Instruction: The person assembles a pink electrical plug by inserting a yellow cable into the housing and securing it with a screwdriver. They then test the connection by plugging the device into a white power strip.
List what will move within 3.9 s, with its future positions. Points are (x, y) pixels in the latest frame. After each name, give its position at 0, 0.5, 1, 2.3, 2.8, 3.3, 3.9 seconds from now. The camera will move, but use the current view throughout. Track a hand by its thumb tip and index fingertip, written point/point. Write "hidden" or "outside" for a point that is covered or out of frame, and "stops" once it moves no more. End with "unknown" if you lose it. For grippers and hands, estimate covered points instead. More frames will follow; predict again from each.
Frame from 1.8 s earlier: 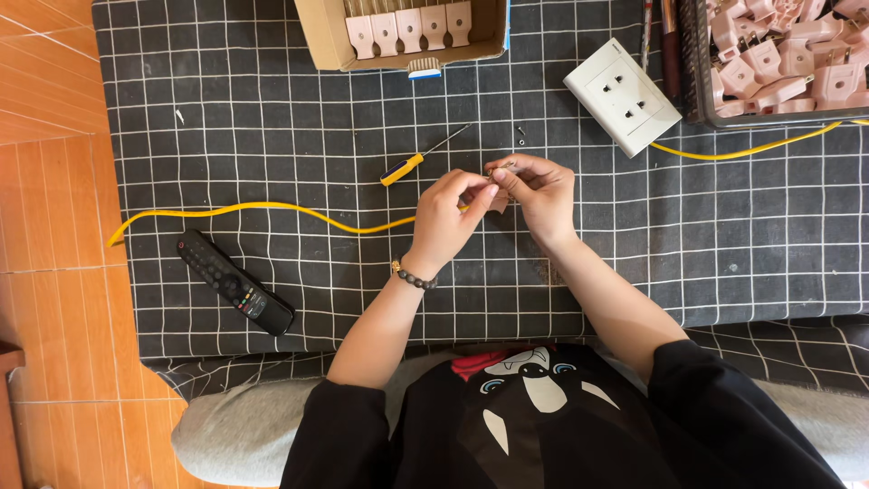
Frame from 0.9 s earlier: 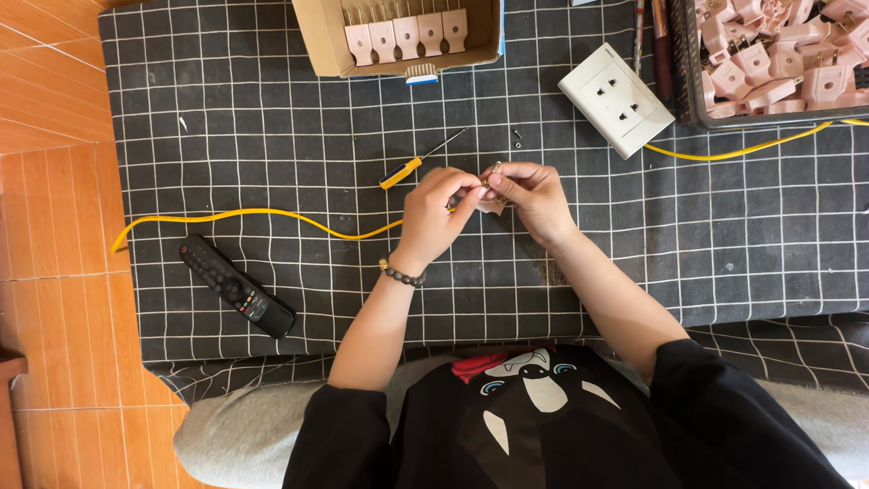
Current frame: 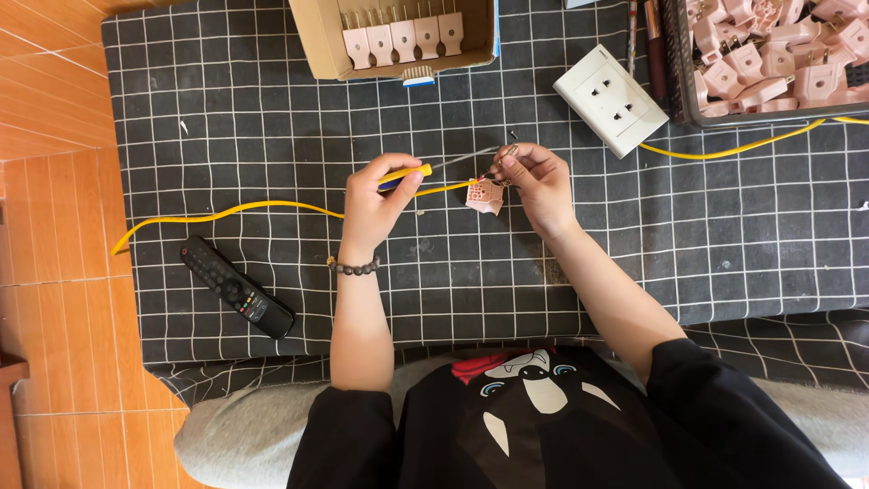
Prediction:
left hand: (421, 171)/(420, 162) (426, 179)/(426, 174) (425, 174)/(430, 172) (431, 178)/(431, 148) (430, 179)/(438, 157) (419, 168)/(416, 136) (436, 179)/(442, 154)

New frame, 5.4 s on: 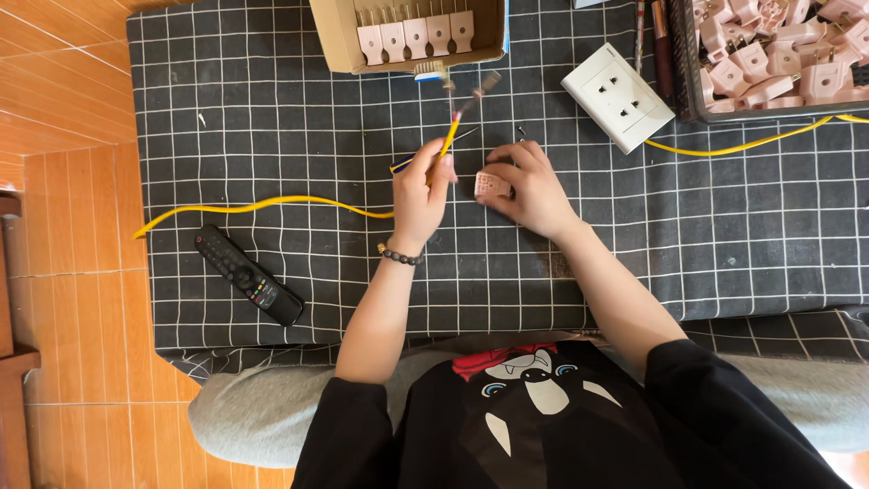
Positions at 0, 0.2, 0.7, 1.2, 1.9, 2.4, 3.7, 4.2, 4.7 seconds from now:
yellow cable: (333, 204) (340, 208) (350, 219) (344, 246) stops
pink plug housing base: (492, 186) (528, 143) (540, 127) (489, 168) (489, 179) (481, 184) (490, 184) stops
brass plug prong: (487, 83) (518, 100) (544, 107) hidden hidden hidden hidden hidden hidden
left hand: (446, 158)/(450, 141) (480, 177)/(489, 155) (507, 191)/(506, 161) (472, 173)/(494, 162) (467, 175)/(480, 164) (462, 173)/(477, 162) (474, 177)/(483, 174) stops
right hand: (478, 198)/(484, 172) (516, 142)/(508, 153) (542, 139)/(523, 127) (482, 175)/(477, 188) (493, 177)/(474, 173) (481, 191)/(467, 169) (478, 192)/(473, 172) stops

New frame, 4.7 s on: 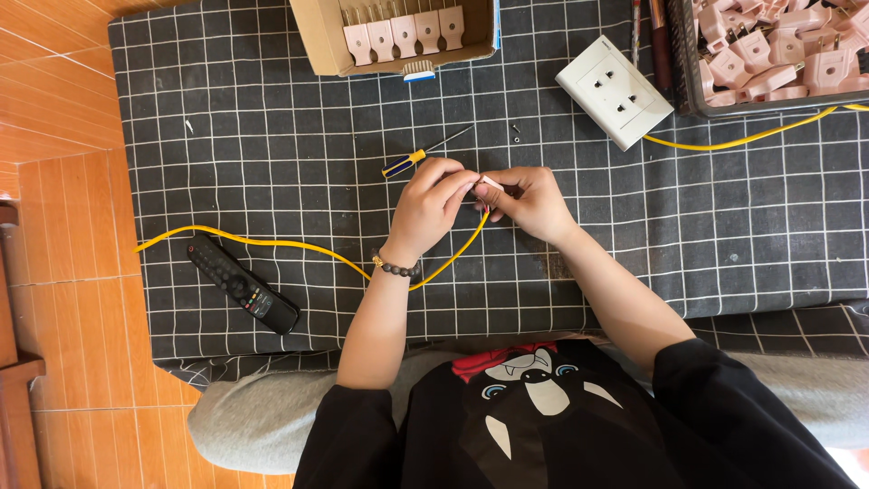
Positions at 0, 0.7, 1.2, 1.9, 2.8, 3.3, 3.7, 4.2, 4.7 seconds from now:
pink plug housing base: (487, 185) (482, 188) (485, 189) (509, 161) (513, 169) (489, 201) (487, 200) (493, 189) (495, 190)
left hand: (468, 181)/(476, 178) (464, 177)/(472, 175) (470, 183)/(478, 182) (482, 182)/(475, 177) (491, 189)/(492, 189) (483, 185)/(490, 174) (477, 179)/(483, 179) (477, 181)/(486, 176) (476, 189)/(482, 182)
right hand: (474, 189)/(470, 178) (478, 205)/(464, 180) (479, 204)/(468, 182) (511, 146)/(497, 150) (521, 145)/(499, 143) (478, 191)/(463, 187) (480, 190)/(467, 176) (480, 191)/(473, 170) (484, 195)/(484, 174)

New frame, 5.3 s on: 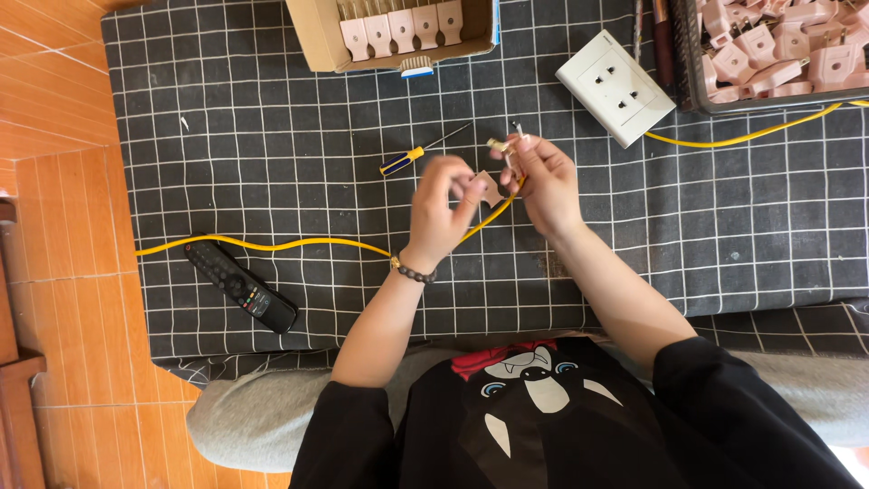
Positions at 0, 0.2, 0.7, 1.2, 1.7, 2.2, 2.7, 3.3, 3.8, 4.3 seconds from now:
pink plug housing base: (517, 156) (524, 149) (529, 145) (506, 158) (491, 179) (487, 188) (502, 163) (509, 154) (503, 167) (494, 161)
pink plug cover half: (486, 187) (486, 187) (486, 187) (486, 187) (486, 187) (486, 187) (486, 187) (470, 174) (495, 169) (490, 163)
brass plug prong: (520, 132) (534, 124) (542, 121) (510, 135) (506, 138) (503, 140) (500, 143) (508, 136) hidden hidden
left hand: (480, 181)/(472, 178) (516, 213)/(499, 212) (509, 218)/(497, 211) (474, 177)/(472, 150) (466, 179)/(474, 177) (462, 181)/(475, 181) (459, 173)/(461, 161) (474, 185)/(477, 154) (504, 189)/(494, 163) (496, 181)/(492, 158)
right hand: (521, 139)/(506, 138) (533, 132)/(517, 133) (544, 131)/(529, 130) (515, 143)/(501, 147) (484, 167)/(478, 172) (477, 181)/(473, 183) (501, 149)/(490, 150) (511, 140)/(499, 143) (500, 155)/(487, 149) (494, 167)/(483, 138)

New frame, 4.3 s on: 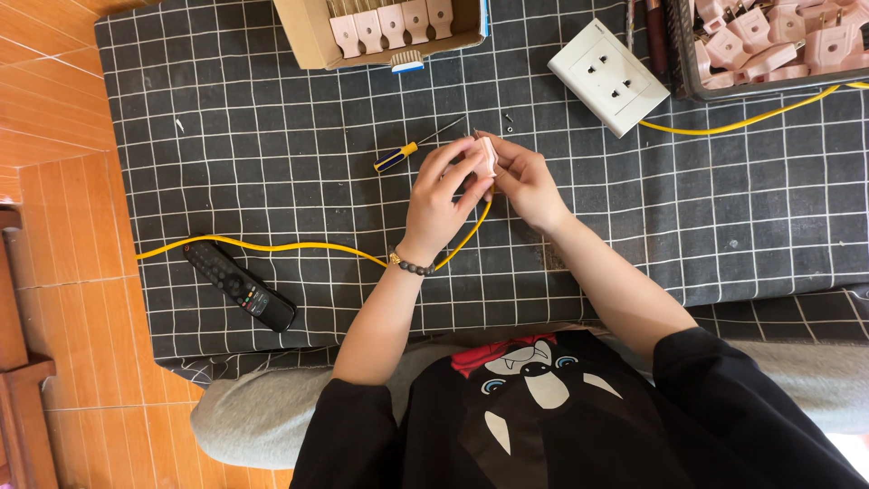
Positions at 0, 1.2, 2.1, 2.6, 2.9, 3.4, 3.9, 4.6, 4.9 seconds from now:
pink plug housing base: (487, 156) (472, 164) (507, 127) (503, 137) (485, 150) (483, 161) (509, 150) stops
pink plug cover half: (482, 158) (470, 163) (507, 127) (502, 136) (485, 150) (483, 160) (509, 149) stops
brass plug prong: hidden hidden (513, 105) hidden hidden hidden (524, 129) stops
left hand: (489, 176)/(484, 153) (470, 171)/(480, 144) (452, 153)/(459, 142) (450, 154)/(456, 145) (450, 153)/(456, 144) (448, 153)/(455, 144) (463, 166)/(472, 155) (463, 162)/(461, 158) (465, 160)/(461, 159)
right hand: (487, 162)/(476, 134) (466, 182)/(457, 162) (504, 137)/(506, 126) (498, 149)/(501, 130) (485, 160)/(496, 130) (481, 172)/(486, 164) (507, 157)/(498, 146) stops

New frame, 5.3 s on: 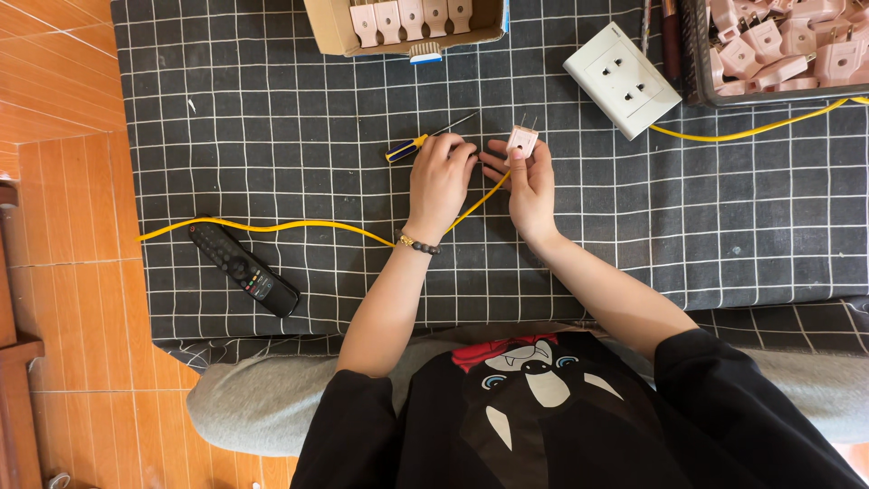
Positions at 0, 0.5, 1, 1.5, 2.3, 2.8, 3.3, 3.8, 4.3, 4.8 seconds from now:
yellow and blue screwdriver: (421, 140) (421, 140) (421, 140) (421, 140) (421, 140) (421, 140) (421, 140) (421, 140) (425, 140) (459, 151)
yellow cable: (348, 225) (348, 230) (347, 235) (346, 235) (346, 237) (346, 234) (345, 236) (345, 235) (347, 209) (346, 207)
pink plug housing base: (521, 143) (507, 141) (491, 152) (494, 153) (494, 155) (492, 153) (489, 152) (484, 153) (527, 117) (529, 117)
pink plug cover half: (521, 143) (507, 141) (488, 152) (494, 153) (494, 155) (492, 153) (489, 152) (484, 151) (527, 117) (528, 117)
small dark screw: hidden hidden hidden hidden hidden (467, 146) (472, 157) (484, 157) (527, 121) (526, 121)
brass plug prong: (534, 122) (518, 121) hidden hidden hidden hidden hidden (483, 131) (538, 94) (539, 95)
left hand: (474, 156)/(472, 153) (474, 152)/(474, 149) (487, 163)/(484, 161) (468, 142)/(480, 135) (488, 171)/(480, 172) (473, 148)/(456, 143) (470, 154)/(456, 140) (484, 157)/(463, 139) (416, 152)/(417, 130) (458, 157)/(459, 141)
right hand: (518, 150)/(512, 138) (506, 152)/(502, 138) (481, 164)/(485, 143) (487, 166)/(485, 145) (492, 166)/(485, 150) (490, 163)/(489, 146) (487, 163)/(485, 144) (481, 164)/(479, 149) (521, 126)/(520, 121) (518, 128)/(524, 123)

